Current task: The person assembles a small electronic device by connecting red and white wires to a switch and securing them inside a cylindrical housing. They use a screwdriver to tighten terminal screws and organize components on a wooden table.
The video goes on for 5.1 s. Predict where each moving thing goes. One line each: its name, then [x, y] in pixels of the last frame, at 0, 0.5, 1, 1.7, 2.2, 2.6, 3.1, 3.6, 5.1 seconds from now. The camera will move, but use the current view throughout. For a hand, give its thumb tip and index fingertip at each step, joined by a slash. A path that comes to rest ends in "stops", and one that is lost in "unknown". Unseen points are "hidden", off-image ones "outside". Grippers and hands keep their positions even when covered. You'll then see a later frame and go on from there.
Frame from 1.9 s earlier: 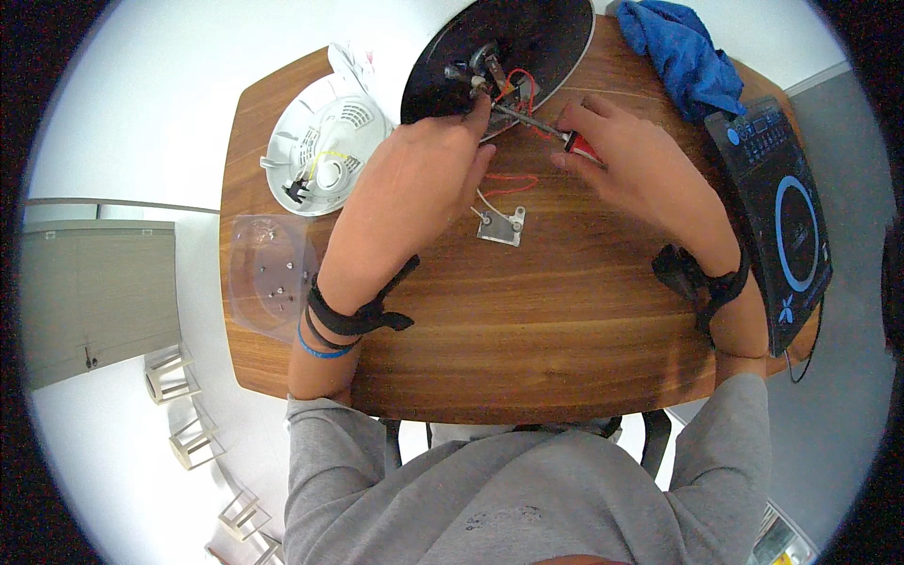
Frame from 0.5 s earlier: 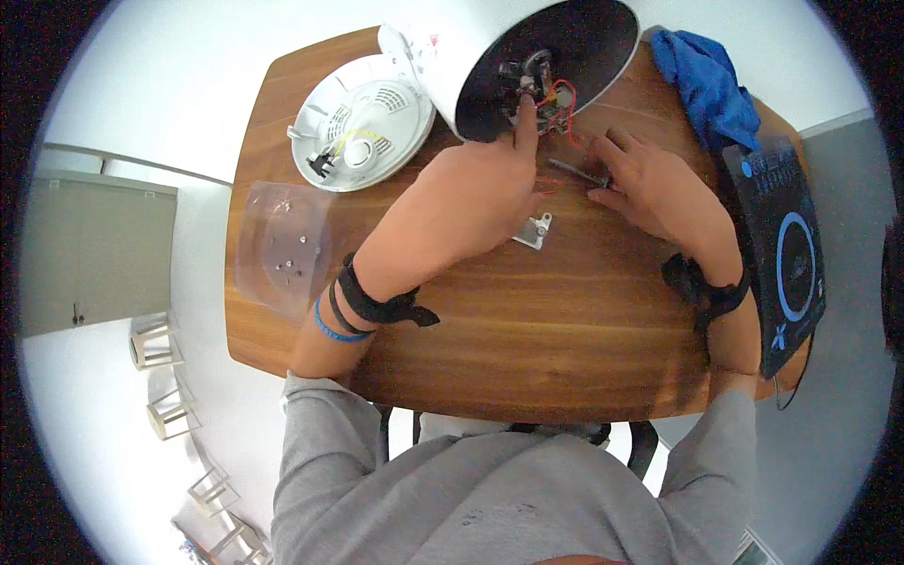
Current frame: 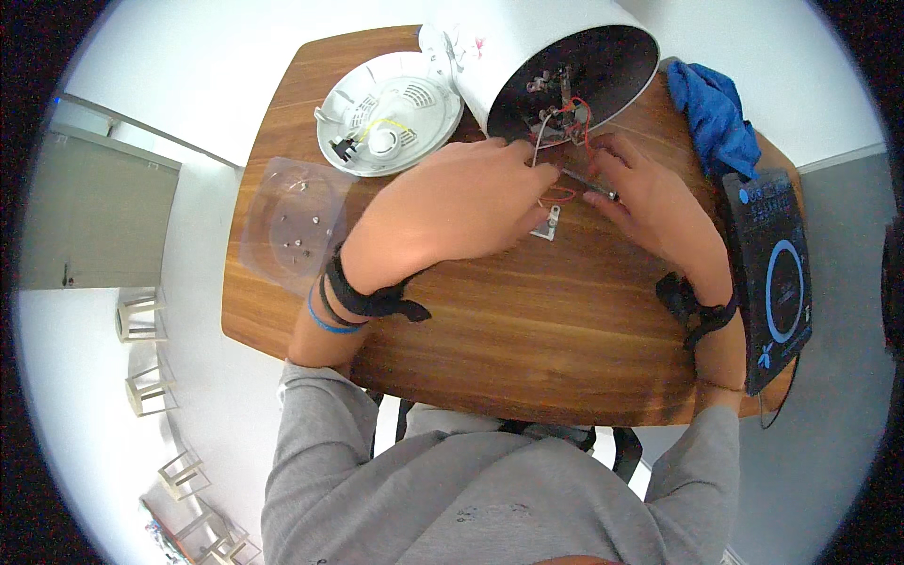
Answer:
screwdriver with stars-and-stripes handle: [607, 194] hidden hidden [585, 185] stops
loose red wire: [562, 194] [562, 194] [562, 194] [576, 208] [583, 219] [567, 220] [578, 212] stops
left hand: [539, 209]/[544, 166] [469, 156]/[461, 150] [487, 181]/[477, 164] [510, 233]/[504, 215] [531, 230]/[546, 182] [531, 219]/[537, 178] [524, 202]/[526, 189] [529, 203]/[530, 190] [486, 232]/[474, 226]
right hand: [594, 193]/[598, 165] [569, 226]/[563, 208] [574, 217]/[569, 197] [593, 212]/[589, 200] [583, 224]/[589, 209] [585, 236]/[593, 224] [596, 223]/[608, 213] [594, 224]/[604, 214] [628, 181]/[629, 169]

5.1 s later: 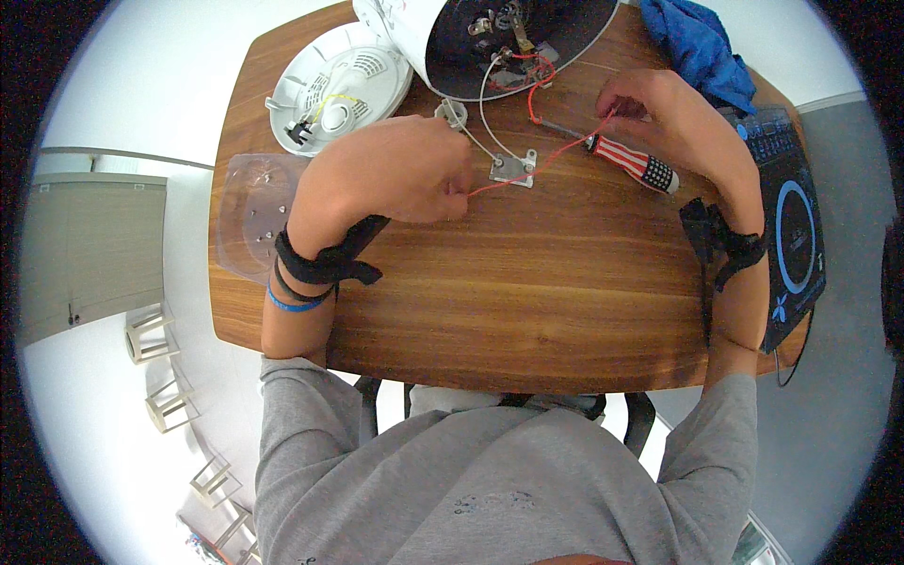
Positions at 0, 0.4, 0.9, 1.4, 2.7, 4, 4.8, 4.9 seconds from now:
loose red wire: [542, 161] [542, 161] [544, 185] [538, 189] [550, 181] hidden hidden hidden
left hand: [454, 195]/[442, 191] [453, 193]/[433, 190] [465, 194]/[443, 184] [503, 193]/[496, 184] [343, 104]/[337, 87] [444, 151]/[464, 117] [450, 160]/[457, 131] [452, 158]/[460, 124]
right hand: [610, 122]/[610, 110] [613, 126]/[620, 110] [631, 152]/[624, 131] [560, 197]/[546, 180] [580, 186]/[567, 182] [581, 184]/[545, 178] [587, 185]/[553, 178] [586, 185]/[552, 178]

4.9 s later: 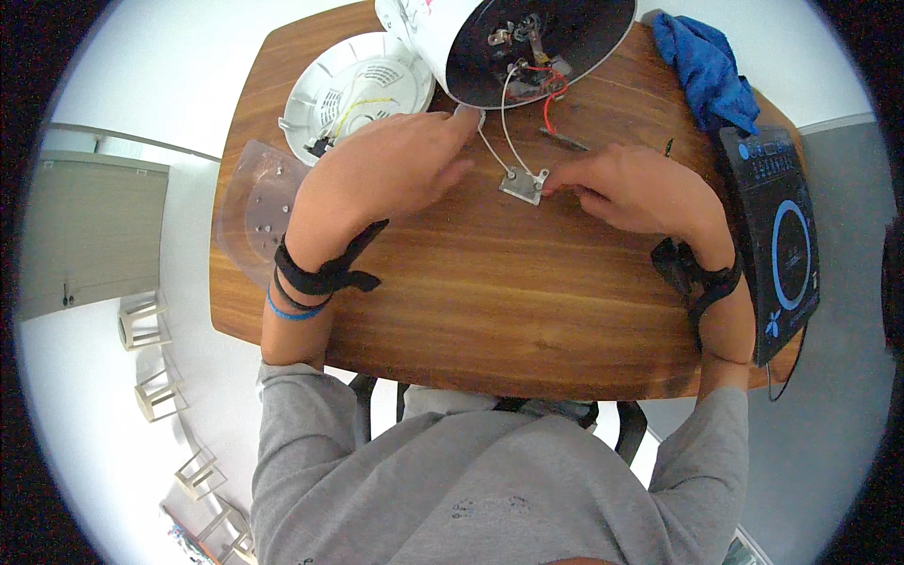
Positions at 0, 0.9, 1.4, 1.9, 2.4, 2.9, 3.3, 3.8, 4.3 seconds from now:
metal switch plate with white wires: [523, 185] [511, 189] [501, 186] [492, 187] stops
left hand: [461, 164]/[471, 131] [478, 175]/[484, 159] [484, 162]/[515, 145] [473, 168]/[514, 159] [472, 170]/[508, 163] [505, 166]/[512, 145] [508, 158]/[515, 139] [501, 156]/[511, 140] [502, 157]/[507, 144]
right hand: [589, 196]/[556, 188] [585, 162]/[566, 149] [577, 142]/[574, 129] [572, 140]/[565, 123] [565, 154]/[557, 137] [567, 155]/[564, 141] [560, 154]/[561, 140] [559, 161]/[557, 145] [561, 158]/[553, 142]

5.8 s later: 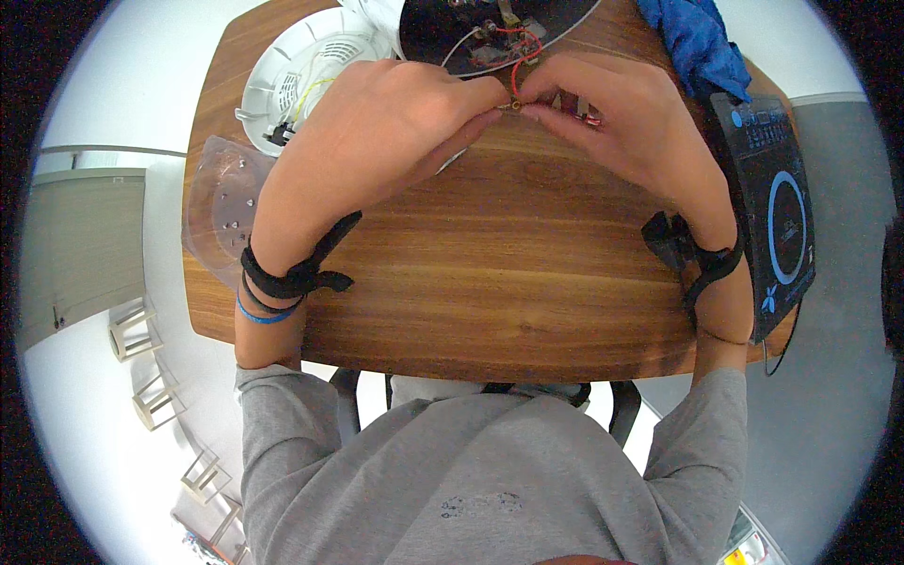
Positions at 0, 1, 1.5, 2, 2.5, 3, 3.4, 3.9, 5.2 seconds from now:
metal switch plate with white wires: [451, 161] hidden hidden hidden hidden hidden hidden [374, 153] hidden
red appliance lead wire: [516, 76] [515, 78] [516, 77] [516, 79] [472, 128] [410, 112] [367, 133] [360, 139] [467, 103]
clear plastic screw container: [229, 205] [229, 205] [229, 205] [229, 205] [229, 205] [206, 214] [296, 247] [296, 234] [244, 210]
left hand: [476, 121]/[481, 98] [483, 141]/[491, 114] [492, 140]/[476, 124] [476, 106]/[457, 102] [405, 138]/[393, 131] [325, 151]/[327, 123] [293, 166]/[292, 138] [281, 159]/[275, 154] [400, 131]/[386, 128]
right hand: [536, 113]/[539, 92] [542, 128]/[543, 109] [537, 136]/[537, 115] [532, 114]/[548, 93] [441, 229]/[416, 199] [306, 194]/[293, 191] [269, 212]/[265, 201] [253, 188]/[243, 181] [481, 188]/[473, 167]

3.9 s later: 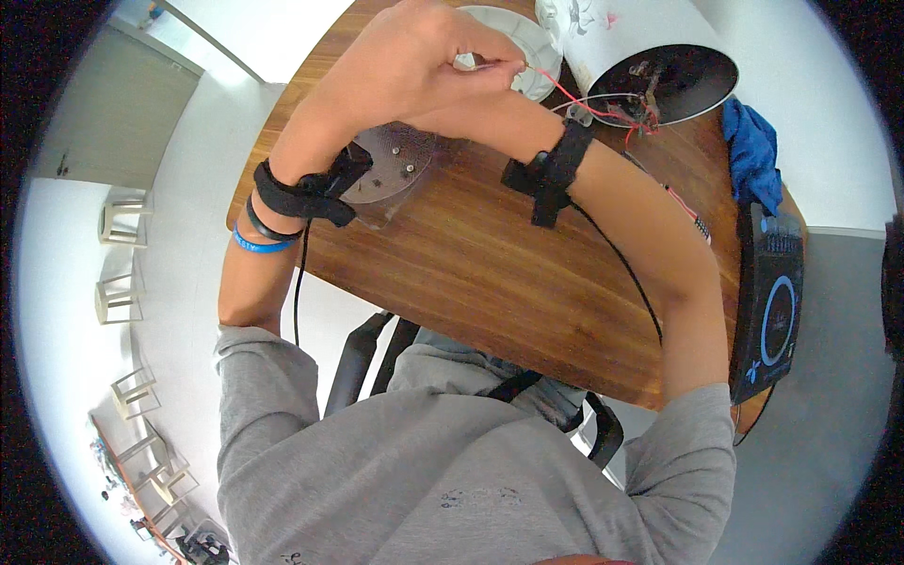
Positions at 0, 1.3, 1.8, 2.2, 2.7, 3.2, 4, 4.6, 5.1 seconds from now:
metal switch plate with white wires: [579, 113] hidden hidden hidden hidden [628, 132] stops
red appliance lead wire: [575, 100] [625, 119] [654, 113] [650, 118] [645, 132] [647, 129] [648, 134] [654, 148] [662, 152]
clear plastic screw container: [387, 165] [347, 121] stops
left hand: [511, 77]/[499, 72] [580, 113]/[566, 107] [645, 119]/[633, 110] [639, 120]/[623, 114] [637, 122]/[627, 113] [645, 110]/[637, 106] [645, 115]/[639, 109] stops
right hand: [394, 99]/[388, 88] [604, 178]/[603, 162] [669, 135]/[669, 120] [662, 130]/[664, 117] [656, 131]/[659, 117] [661, 128]/[664, 117] [659, 128]/[666, 116] [657, 124]/[659, 111] [654, 125]/[656, 113]

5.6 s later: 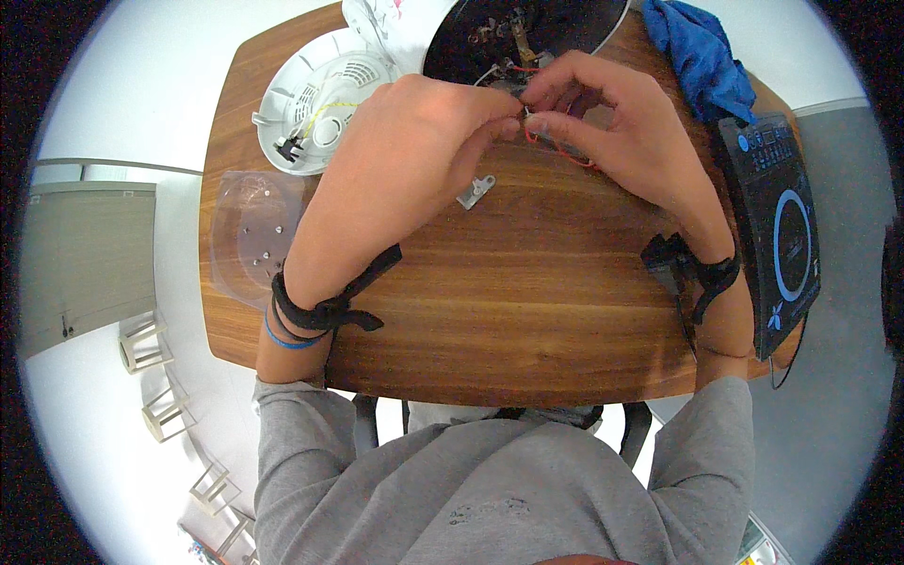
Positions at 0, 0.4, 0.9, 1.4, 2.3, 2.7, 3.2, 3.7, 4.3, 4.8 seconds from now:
red appliance lead wire: [562, 150] [563, 146] [530, 136] [532, 137] [569, 155] [572, 157] [534, 138] [533, 138] [531, 137] [529, 115]
left hand: [493, 127]/[500, 113] [485, 127]/[499, 115] [503, 127]/[499, 113] [507, 133]/[501, 120] [509, 122]/[502, 110] [509, 120]/[504, 104] [504, 123]/[501, 111] [502, 125]/[502, 109] [505, 134]/[499, 118] [518, 132]/[498, 53]
right hand: [534, 122]/[536, 104] [536, 122]/[534, 104] [534, 121]/[536, 101] [534, 124]/[534, 100] [531, 125]/[543, 99] [535, 130]/[543, 99] [535, 126]/[542, 102] [532, 120]/[539, 105] [534, 122]/[539, 106] [543, 104]/[543, 84]

